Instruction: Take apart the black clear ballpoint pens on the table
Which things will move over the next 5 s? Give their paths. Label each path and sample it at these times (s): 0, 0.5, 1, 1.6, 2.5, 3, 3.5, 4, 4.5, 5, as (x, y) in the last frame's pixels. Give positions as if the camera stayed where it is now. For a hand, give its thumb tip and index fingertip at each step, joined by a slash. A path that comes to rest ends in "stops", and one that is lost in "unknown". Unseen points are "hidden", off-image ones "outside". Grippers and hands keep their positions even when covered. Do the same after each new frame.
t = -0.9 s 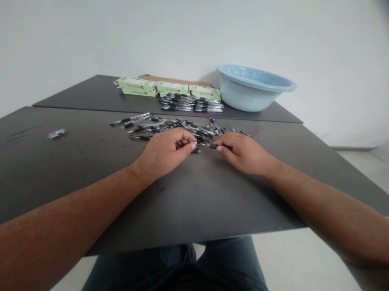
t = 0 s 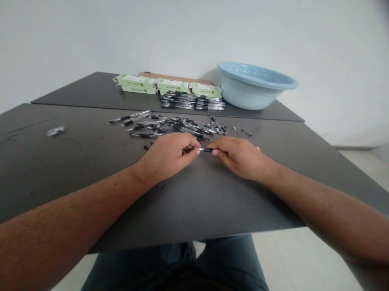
right hand: (214, 153)/(205, 151) (215, 154)/(212, 153) (215, 156)/(215, 153) (213, 156)/(213, 156) (213, 156)/(214, 162) (216, 157)/(214, 156) (215, 156)/(213, 156) (214, 157)/(215, 163) (215, 157)/(212, 155) (215, 157)/(213, 162)

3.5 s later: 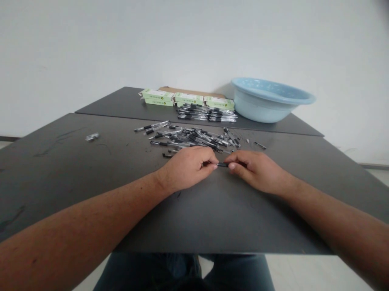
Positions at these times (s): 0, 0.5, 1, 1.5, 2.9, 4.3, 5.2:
clear ballpoint pen with black grip: (224, 165) (224, 165) (225, 165) (225, 165) (225, 165) (225, 165) (231, 150)
left hand: (214, 165)/(215, 166) (213, 166)/(215, 167) (213, 165)/(214, 166) (212, 165)/(214, 166) (212, 164)/(214, 166) (212, 164)/(213, 166) (212, 162)/(217, 152)
right hand: (230, 167)/(228, 167) (229, 169)/(230, 174) (230, 169)/(227, 166) (230, 168)/(228, 173) (229, 169)/(229, 172) (229, 170)/(227, 170) (238, 156)/(234, 153)

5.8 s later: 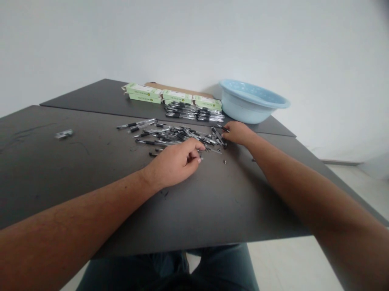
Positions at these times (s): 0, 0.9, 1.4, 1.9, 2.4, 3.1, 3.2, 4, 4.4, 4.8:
clear ballpoint pen with black grip: (226, 130) (211, 162) (219, 146) (219, 151) (213, 153) (213, 153) (211, 155) (208, 152) (209, 152) (205, 122)
left hand: (197, 160)/(203, 151) (203, 163)/(202, 162) (199, 152)/(198, 148) (198, 148)/(198, 145) (200, 154)/(201, 149) (201, 154)/(201, 151) (201, 158)/(203, 152) (200, 151)/(198, 152) (199, 153)/(200, 151) (193, 146)/(190, 133)
right hand: (223, 135)/(224, 134) (212, 165)/(212, 162) (224, 152)/(218, 152) (225, 155)/(217, 152) (220, 156)/(212, 152) (220, 157)/(212, 154) (218, 159)/(210, 157) (221, 154)/(220, 156) (218, 154)/(219, 159) (218, 128)/(214, 128)

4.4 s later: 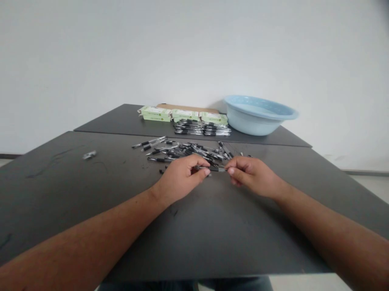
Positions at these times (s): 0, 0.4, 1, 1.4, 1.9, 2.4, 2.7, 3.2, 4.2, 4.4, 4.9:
clear ballpoint pen with black grip: (217, 169) (212, 138) (196, 120) hidden hidden hidden hidden hidden hidden hidden hidden
left hand: (207, 170)/(208, 168) (201, 164)/(198, 151) (201, 169)/(202, 156) (206, 180)/(210, 181) stops
right hand: (227, 171)/(228, 176) (225, 143)/(222, 143) (200, 120)/(200, 119) (215, 125)/(210, 123) (234, 155)/(227, 152) (235, 156)/(229, 152) (231, 155)/(228, 152) (234, 157)/(229, 153) (232, 169)/(222, 162) (233, 163)/(222, 152) (232, 162)/(221, 155)

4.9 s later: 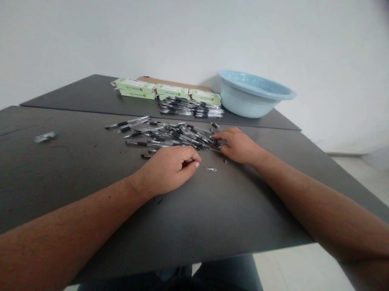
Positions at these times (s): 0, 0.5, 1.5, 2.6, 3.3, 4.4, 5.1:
left hand: (195, 164)/(197, 165) (195, 164)/(198, 164) (195, 165)/(199, 167) (193, 161)/(195, 161) (193, 161)/(195, 162) (193, 160)/(195, 163) (193, 157)/(196, 156)
right hand: (223, 146)/(212, 138) (245, 153)/(230, 155) (217, 134)/(213, 134) (208, 135)/(198, 136) (204, 136)/(196, 137) (201, 137)/(198, 138) (221, 143)/(214, 139)

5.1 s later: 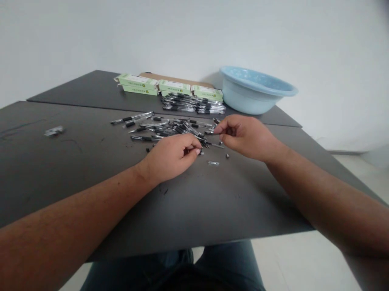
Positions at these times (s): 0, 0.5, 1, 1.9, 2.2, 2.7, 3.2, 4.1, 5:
clear plastic pen cap: (213, 163) (213, 163) (213, 163) (207, 161) (217, 155) (207, 156) (209, 157) hidden hidden
thin pen ink refill: (210, 134) (212, 146) (210, 148) (199, 157) (191, 149) (198, 156) (200, 157) hidden hidden
left hand: (196, 151)/(199, 150) (198, 154)/(203, 151) (198, 156)/(203, 151) (200, 161)/(202, 159) (197, 153)/(196, 150) (201, 159)/(201, 156) (202, 162)/(204, 156) (197, 157)/(202, 154) (208, 162)/(208, 155)
right hand: (224, 137)/(217, 134) (228, 154)/(220, 156) (225, 157)/(216, 154) (210, 166)/(207, 163) (218, 158)/(213, 158) (214, 160)/(210, 157) (213, 161)/(210, 159) (219, 154)/(217, 152) (211, 159)/(210, 157)

